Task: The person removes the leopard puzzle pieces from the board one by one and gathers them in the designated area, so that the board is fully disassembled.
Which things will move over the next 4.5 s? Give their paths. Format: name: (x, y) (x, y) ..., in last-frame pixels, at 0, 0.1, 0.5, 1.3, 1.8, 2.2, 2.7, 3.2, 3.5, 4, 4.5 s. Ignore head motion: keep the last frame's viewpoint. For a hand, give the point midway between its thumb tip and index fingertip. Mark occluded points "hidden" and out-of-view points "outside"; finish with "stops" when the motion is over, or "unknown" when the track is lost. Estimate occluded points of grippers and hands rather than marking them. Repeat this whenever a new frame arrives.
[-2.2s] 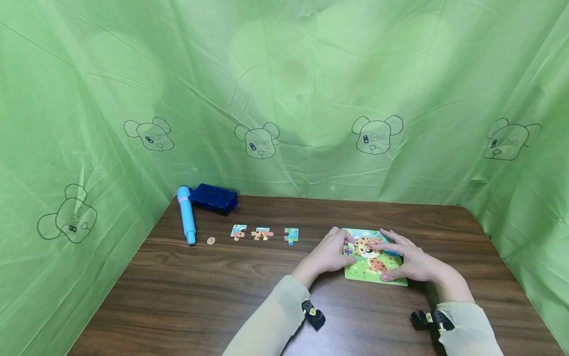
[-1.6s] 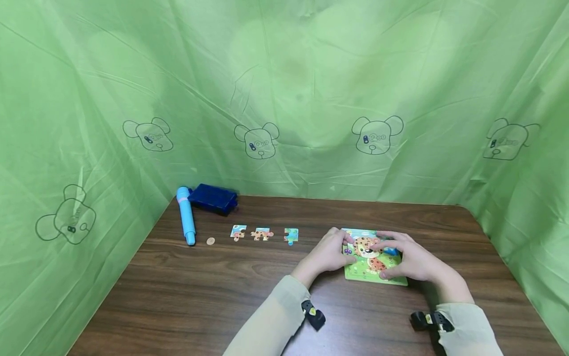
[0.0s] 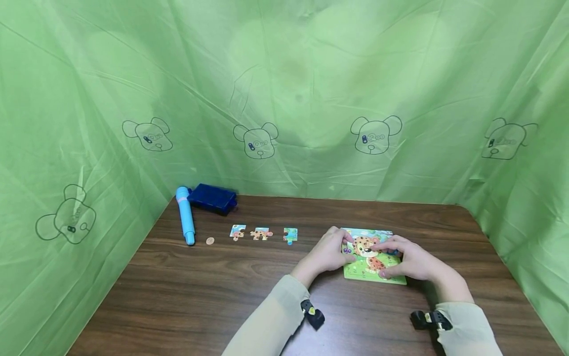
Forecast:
green puzzle piece with leopard cheek: (354, 249) (354, 249) (355, 247) (333, 231) (265, 238) (234, 251) (235, 255) (234, 256) (234, 257) (235, 257) hidden
left hand: (353, 253) (352, 251) (351, 250) (327, 226) (258, 235) (226, 248) (227, 254) (227, 258) (227, 259) (229, 257) (284, 239)

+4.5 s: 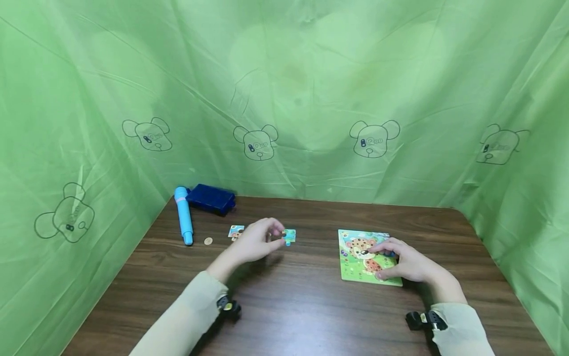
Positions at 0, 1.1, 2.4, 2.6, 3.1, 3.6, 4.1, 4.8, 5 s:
left hand: (282, 239) (368, 255) (371, 259) (371, 259) (371, 258) (372, 257) (367, 250) (369, 247) (366, 243)
right hand: (373, 266) (380, 263) (387, 267) stops

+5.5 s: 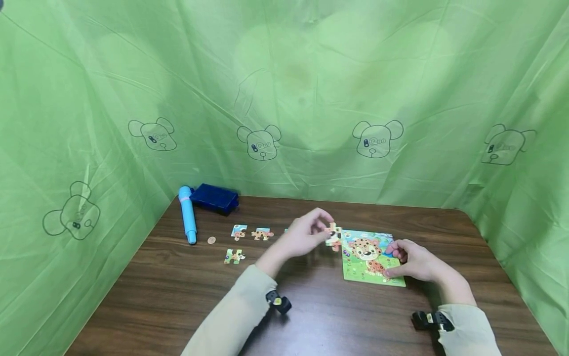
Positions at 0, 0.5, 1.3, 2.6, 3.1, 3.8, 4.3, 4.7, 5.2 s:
leopard face puzzle piece: (333, 237) (270, 236) (260, 253) stops
left hand: (331, 230) (265, 230) (256, 248) (253, 255) (258, 248) (342, 241) (373, 243) (388, 252) (389, 259)

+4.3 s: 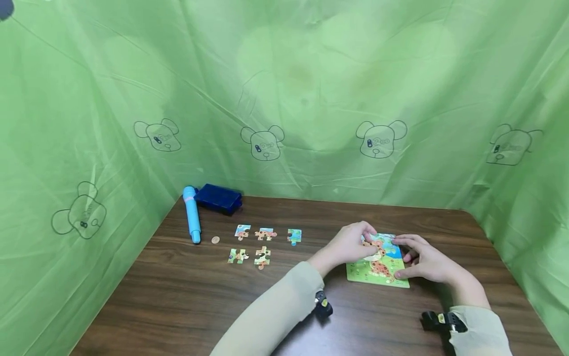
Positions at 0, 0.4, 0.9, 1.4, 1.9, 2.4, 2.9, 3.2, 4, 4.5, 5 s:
left hand: (377, 244) (391, 253) (393, 259) (392, 261) (393, 261) (393, 260) (391, 258) stops

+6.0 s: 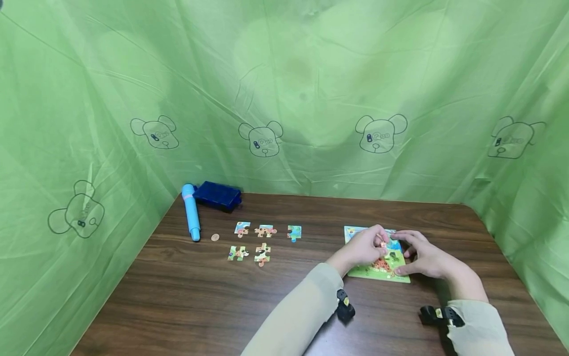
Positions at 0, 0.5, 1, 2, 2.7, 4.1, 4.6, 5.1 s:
blue-green edge puzzle piece with orange tab: (392, 247) (387, 242) (340, 236) (292, 252) (292, 255) hidden (288, 255) (288, 255)
left hand: (388, 250) (384, 240) (337, 237) (287, 252) (287, 255) (315, 249) (354, 246) (359, 256)

